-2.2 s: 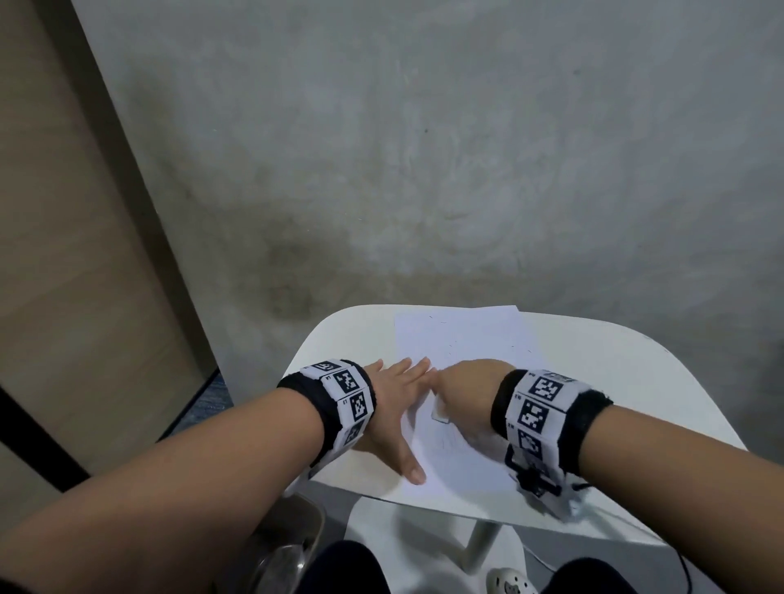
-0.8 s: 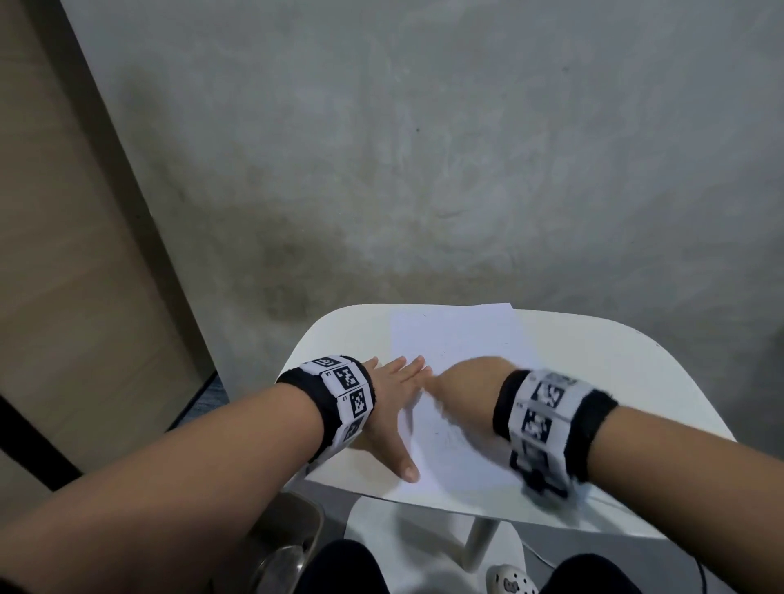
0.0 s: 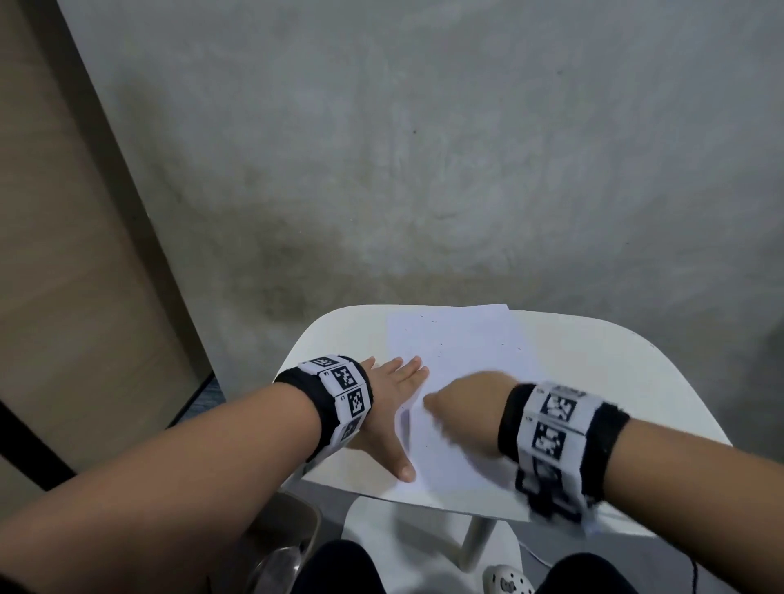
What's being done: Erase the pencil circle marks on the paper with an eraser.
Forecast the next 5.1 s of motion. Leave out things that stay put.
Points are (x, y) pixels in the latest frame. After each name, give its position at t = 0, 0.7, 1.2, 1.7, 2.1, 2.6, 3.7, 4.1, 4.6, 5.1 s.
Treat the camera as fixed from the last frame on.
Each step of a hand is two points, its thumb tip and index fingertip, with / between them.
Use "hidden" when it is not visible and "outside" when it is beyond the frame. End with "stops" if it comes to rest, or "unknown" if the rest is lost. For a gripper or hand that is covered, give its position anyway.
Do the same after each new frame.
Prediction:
white paper sheet: (459, 392) (459, 392) (459, 392) (459, 392) (459, 392) (483, 384) (466, 395) stops
white eraser: hidden (468, 408) (480, 405) (483, 417) (524, 378) (521, 378) (488, 414) (496, 408) (506, 401) hidden
left hand: (405, 475)/(426, 363) (405, 473)/(426, 362) (405, 473)/(426, 362) (406, 474)/(427, 362) (458, 466)/(474, 371) (463, 505)/(492, 435) (450, 468)/(472, 364) (445, 466)/(472, 365) (475, 483)/(501, 369) (461, 481)/(493, 371)
right hand: (451, 421)/(446, 420) (473, 408)/(468, 404) (487, 404)/(480, 402) (492, 415)/(490, 414) (535, 373)/(537, 376) (532, 370)/(533, 376) (493, 415)/(494, 410) (503, 404)/(491, 401) (510, 396)/(500, 384) (486, 444)/(474, 433)

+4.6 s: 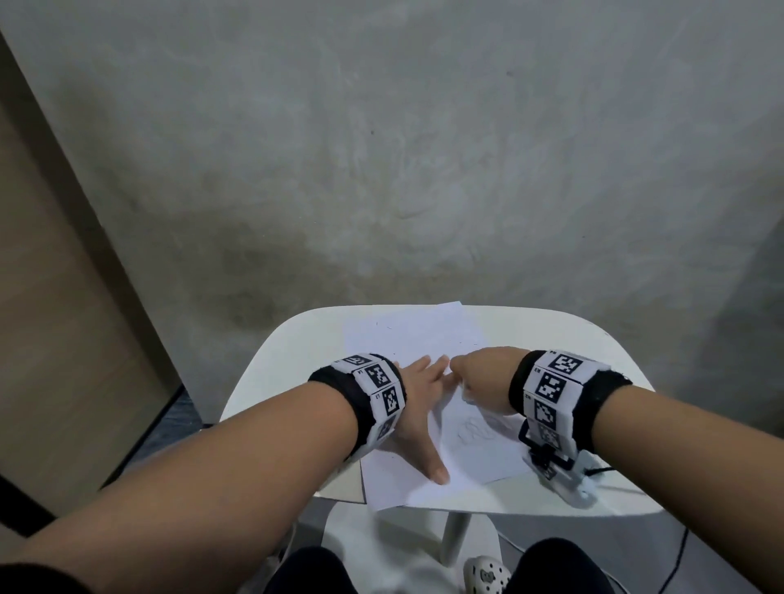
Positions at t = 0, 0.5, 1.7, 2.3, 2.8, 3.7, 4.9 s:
white eraser: (468, 396) hidden (454, 433) (467, 426) (461, 457) (482, 426) (469, 400)
left hand: (438, 479)/(464, 365) (425, 479)/(456, 368) (425, 477)/(459, 368) (424, 479)/(456, 368) (422, 478)/(456, 369) (423, 477)/(456, 367) (450, 453)/(471, 358)
right hand: (470, 391)/(462, 380) (447, 439)/(436, 430) (466, 432)/(449, 422) (472, 427)/(468, 420) (463, 444)/(455, 436) (487, 429)/(488, 426) (474, 400)/(466, 396)

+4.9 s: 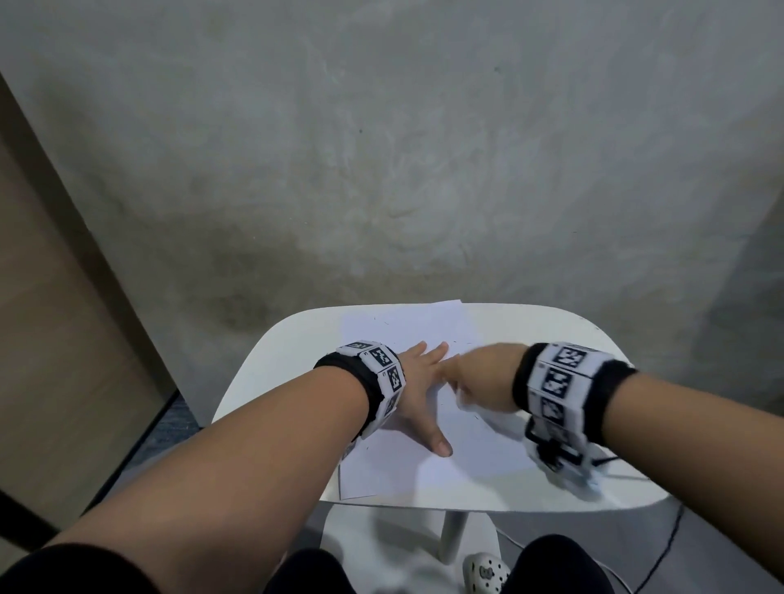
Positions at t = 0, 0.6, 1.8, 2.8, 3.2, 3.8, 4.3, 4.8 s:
white eraser: (462, 398) (465, 421) (461, 390) (474, 403) (467, 381) (493, 406) (512, 413) (512, 421)
right hand: (466, 399)/(459, 394) (466, 420)/(460, 408) (458, 386)/(451, 374) (480, 398)/(471, 398) (472, 380)/(467, 383) (499, 410)/(491, 415) (525, 423)/(524, 425) (521, 434)/(516, 435)

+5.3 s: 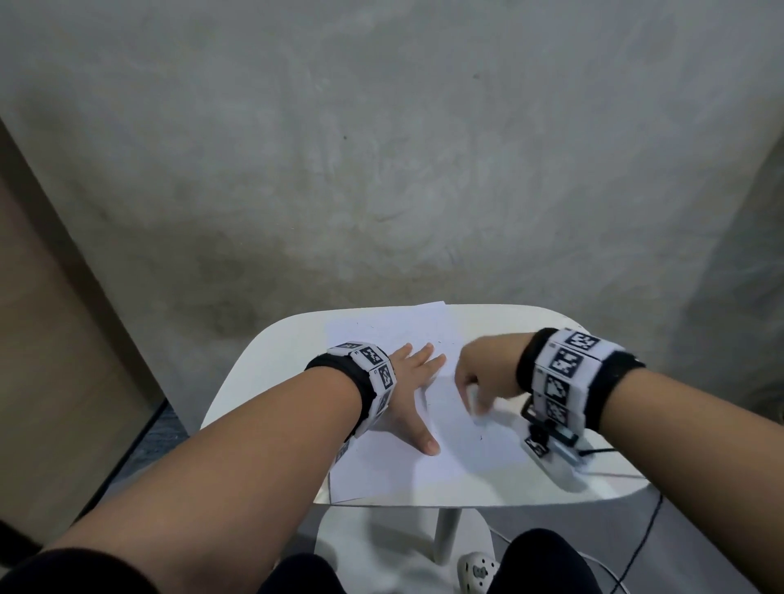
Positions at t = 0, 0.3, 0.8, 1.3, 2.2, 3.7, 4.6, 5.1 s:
white eraser: (473, 399) (482, 423) (477, 428) (438, 402) (464, 370) (479, 417) (485, 396) (478, 367)
left hand: (430, 452)/(442, 354) (431, 453)/(444, 355) (429, 454)/(443, 356) (431, 450)/(446, 370) (432, 461)/(445, 399) (382, 462)/(392, 360) (383, 461)/(398, 360) (520, 518)/(496, 411)
right hand: (478, 413)/(472, 409) (491, 438)/(486, 439) (482, 443)/(477, 440) (447, 419)/(436, 415) (468, 381)/(460, 376) (485, 425)/(473, 424) (490, 397)/(483, 401) (480, 377)/(477, 374)

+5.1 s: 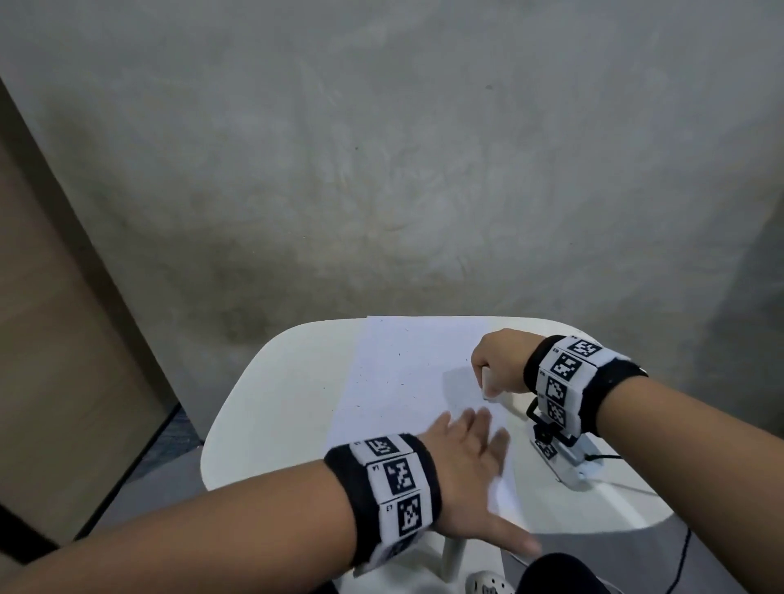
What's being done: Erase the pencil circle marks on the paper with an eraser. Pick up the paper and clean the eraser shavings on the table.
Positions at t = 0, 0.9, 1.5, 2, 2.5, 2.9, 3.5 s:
white paper sheet: (419, 399) (428, 411) (428, 411) (419, 405) (436, 392) (435, 334) (416, 287)
white eraser: (488, 382) (537, 317) hidden hidden hidden hidden hidden
left hand: (529, 545)/(506, 429) (377, 447)/(381, 376) (376, 413)/(367, 365) (374, 413)/(368, 367) (388, 401)/(376, 358) (370, 312)/(364, 293) (344, 279)/(342, 261)
right hand: (490, 393)/(487, 389) (536, 318)/(539, 317) (505, 338)/(520, 326) (469, 367)/(462, 336) (480, 347)/(482, 346) (494, 295)/(481, 286) (485, 271)/(468, 260)

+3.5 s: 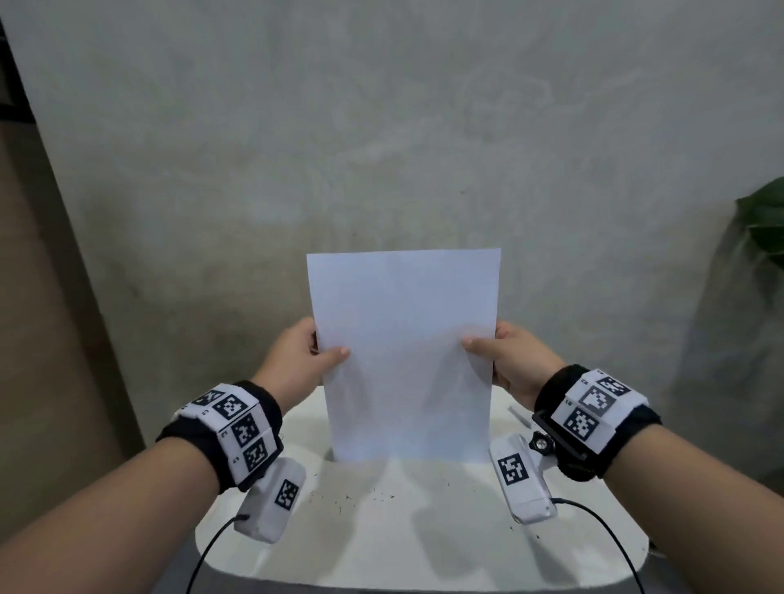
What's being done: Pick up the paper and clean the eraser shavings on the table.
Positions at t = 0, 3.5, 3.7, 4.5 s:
white paper sheet: (407, 355) hidden (79, 426) (79, 426)
right hand: (464, 342)/(450, 332) (320, 475)/(325, 466) (321, 446)/(335, 414) (421, 489)/(461, 466)

